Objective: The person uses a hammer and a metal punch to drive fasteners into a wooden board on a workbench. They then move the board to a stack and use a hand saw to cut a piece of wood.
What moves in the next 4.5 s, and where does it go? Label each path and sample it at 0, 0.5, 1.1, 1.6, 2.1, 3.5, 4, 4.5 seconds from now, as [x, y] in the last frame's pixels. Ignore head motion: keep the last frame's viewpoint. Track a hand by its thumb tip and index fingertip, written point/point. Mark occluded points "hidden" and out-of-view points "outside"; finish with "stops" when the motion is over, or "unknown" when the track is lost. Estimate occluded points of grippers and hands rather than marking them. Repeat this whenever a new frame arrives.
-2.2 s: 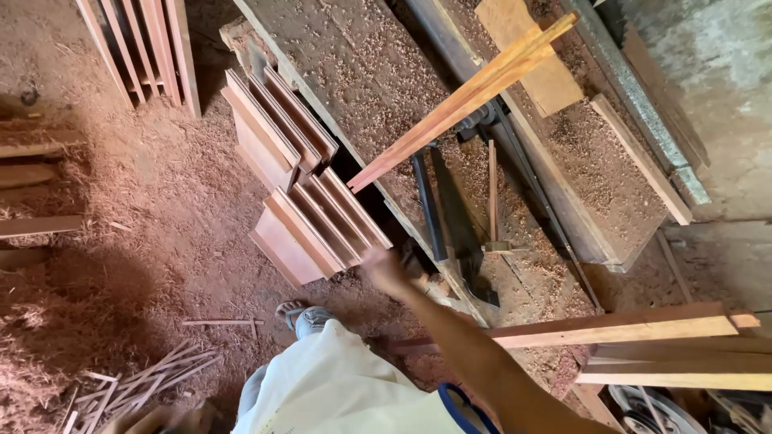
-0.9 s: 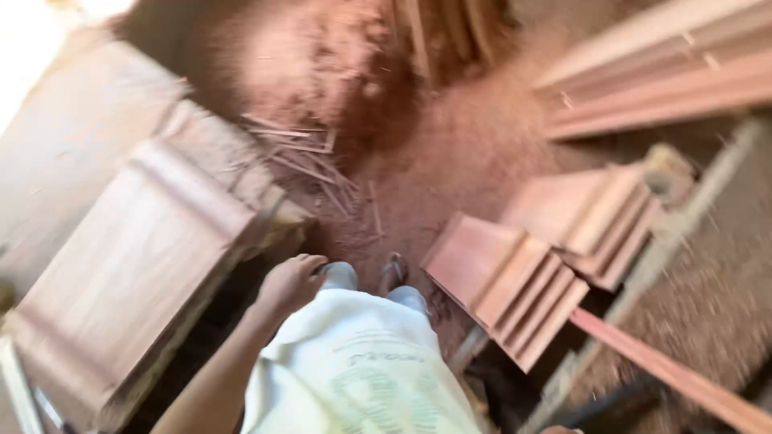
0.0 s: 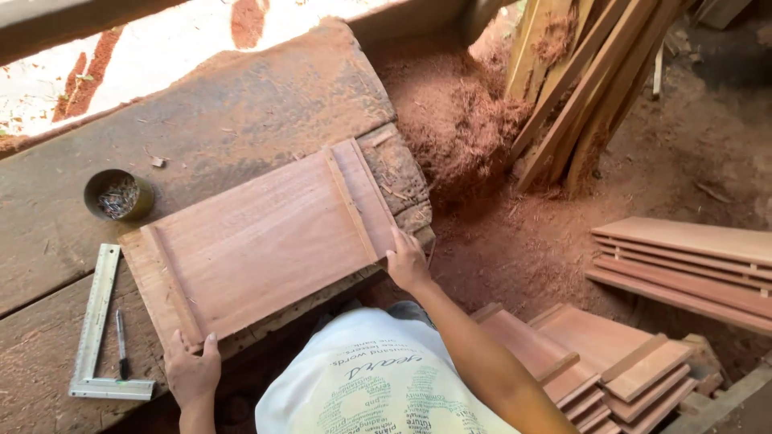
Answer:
wooden panel with two light battens: [265, 245] [256, 222] [302, 245] [335, 256] [460, 350] [487, 317] [472, 319] [482, 336]
left hand: [212, 333]/[177, 328] [197, 293]/[187, 296] [177, 294]/[173, 294] [161, 265]/[176, 283] [354, 294]/[341, 259] [288, 249]/[269, 238] unknown
right hand: [387, 250]/[392, 223] [374, 240]/[387, 215] [406, 225]/[418, 227] [456, 248]/[447, 246] [556, 410]/[541, 397] [527, 343]/[529, 353] [506, 344]/[510, 346] [433, 362]/[434, 359]

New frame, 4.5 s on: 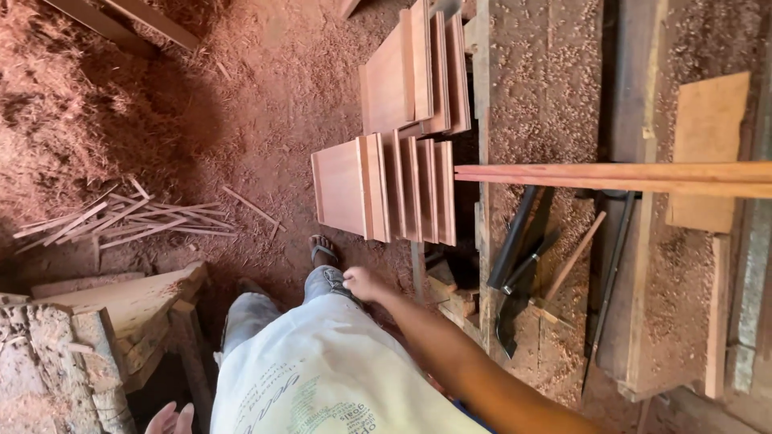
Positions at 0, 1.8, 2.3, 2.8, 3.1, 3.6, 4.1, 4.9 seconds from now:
wooden panel with two dark battens: [396, 75] [414, 52] [405, 47] [361, 42] [235, 80] [123, 205] [76, 367] [126, 360]
right hand: [343, 284]/[344, 277] [421, 112]/[433, 103] [423, 86]/[443, 83] [378, 73]/[388, 82] [336, 74]/[334, 79] [247, 102]/[247, 109] [137, 204]/[169, 212] [192, 221]/[188, 189]

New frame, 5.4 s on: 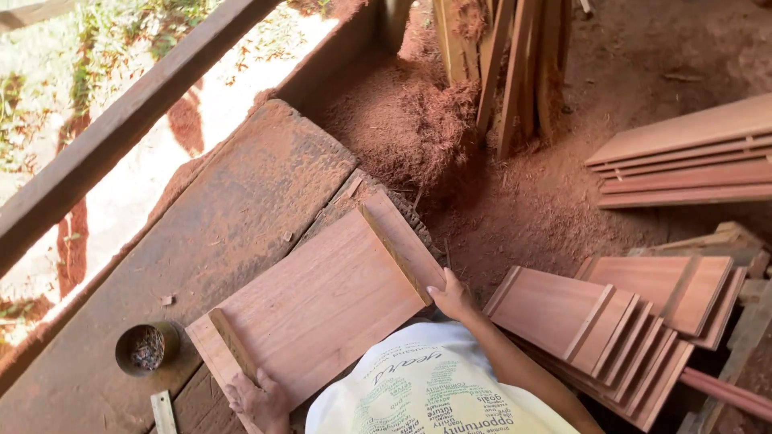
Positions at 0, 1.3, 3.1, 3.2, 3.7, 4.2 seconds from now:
wooden panel with two dark battens: [316, 307] hidden [348, 231] stops
left hand: [261, 367]/[237, 368] [449, 298]/[445, 294] [305, 374]/[281, 378] [276, 393]/[254, 413] [274, 385]/[267, 408] [255, 404]/[249, 418]
right hand: [430, 290]/[448, 265] outside outside outside [609, 411]/[619, 408] [620, 399]/[627, 399]

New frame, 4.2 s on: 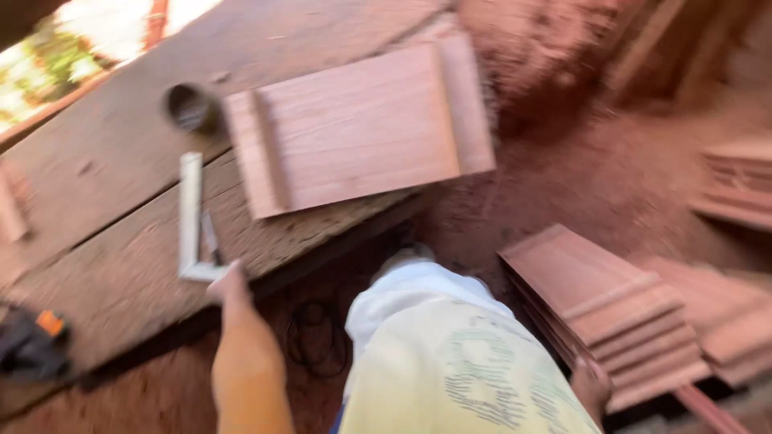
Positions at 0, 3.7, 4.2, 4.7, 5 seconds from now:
wooden panel with two dark battens: [358, 127] [358, 127] [358, 127] [338, 155] [344, 153]
hand saw with black handle: hidden outside [580, 388] [555, 226] [537, 102]
left hand: [239, 257]/[230, 270] [570, 267]/[579, 261] [487, 212]/[488, 185] [441, 79]/[431, 61] [476, 43]/[471, 37]
right hand: [580, 355]/[586, 358] outside unknown

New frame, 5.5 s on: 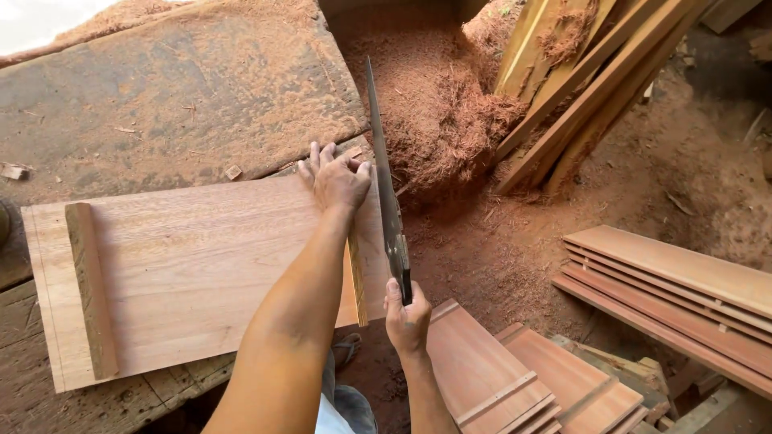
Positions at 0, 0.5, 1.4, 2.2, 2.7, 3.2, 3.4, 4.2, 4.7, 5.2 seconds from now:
wooden panel with two dark battens: [207, 275] [205, 275] [198, 268] [196, 259] [198, 237] [199, 231] stops
hand saw with black handle: [387, 199] [390, 194] [391, 261] [392, 290] [375, 211] [377, 213] [372, 196] [379, 252] [375, 194] [376, 178]
left hand: [367, 163]/[360, 166] [373, 160]/[365, 164] [370, 157]/[363, 164] [367, 157]/[361, 164] [336, 127]/[335, 126] stops
right hand: [390, 279]/[389, 290] [400, 282]/[398, 260] [408, 367]/[413, 339] [406, 400]/[412, 374] [384, 311]/[387, 290] [387, 317]/[385, 307] [382, 286]/[385, 265] [385, 357]/[388, 333] [383, 284]/[386, 263] [384, 271]/[386, 251]

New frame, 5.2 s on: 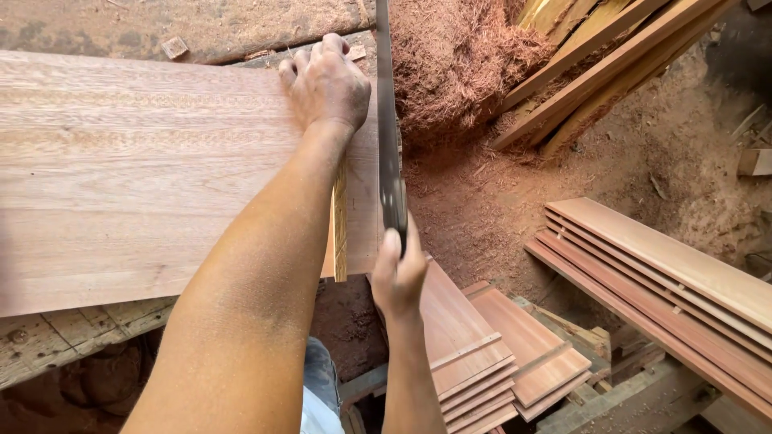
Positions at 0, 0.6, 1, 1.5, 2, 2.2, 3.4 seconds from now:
wooden panel with two dark battens: [160, 178] [167, 179] [166, 179] [168, 179] [175, 177] stops
hand saw with black handle: [388, 127] [388, 149] [388, 235] [389, 165] [392, 109] [390, 198] [391, 92]
right hand: [392, 243]/[394, 217] [392, 255]/[391, 229] [394, 352]/[399, 322] [392, 269]/[394, 242] [395, 215]/[397, 189] [396, 317]/[398, 290] [394, 185]/[404, 160]

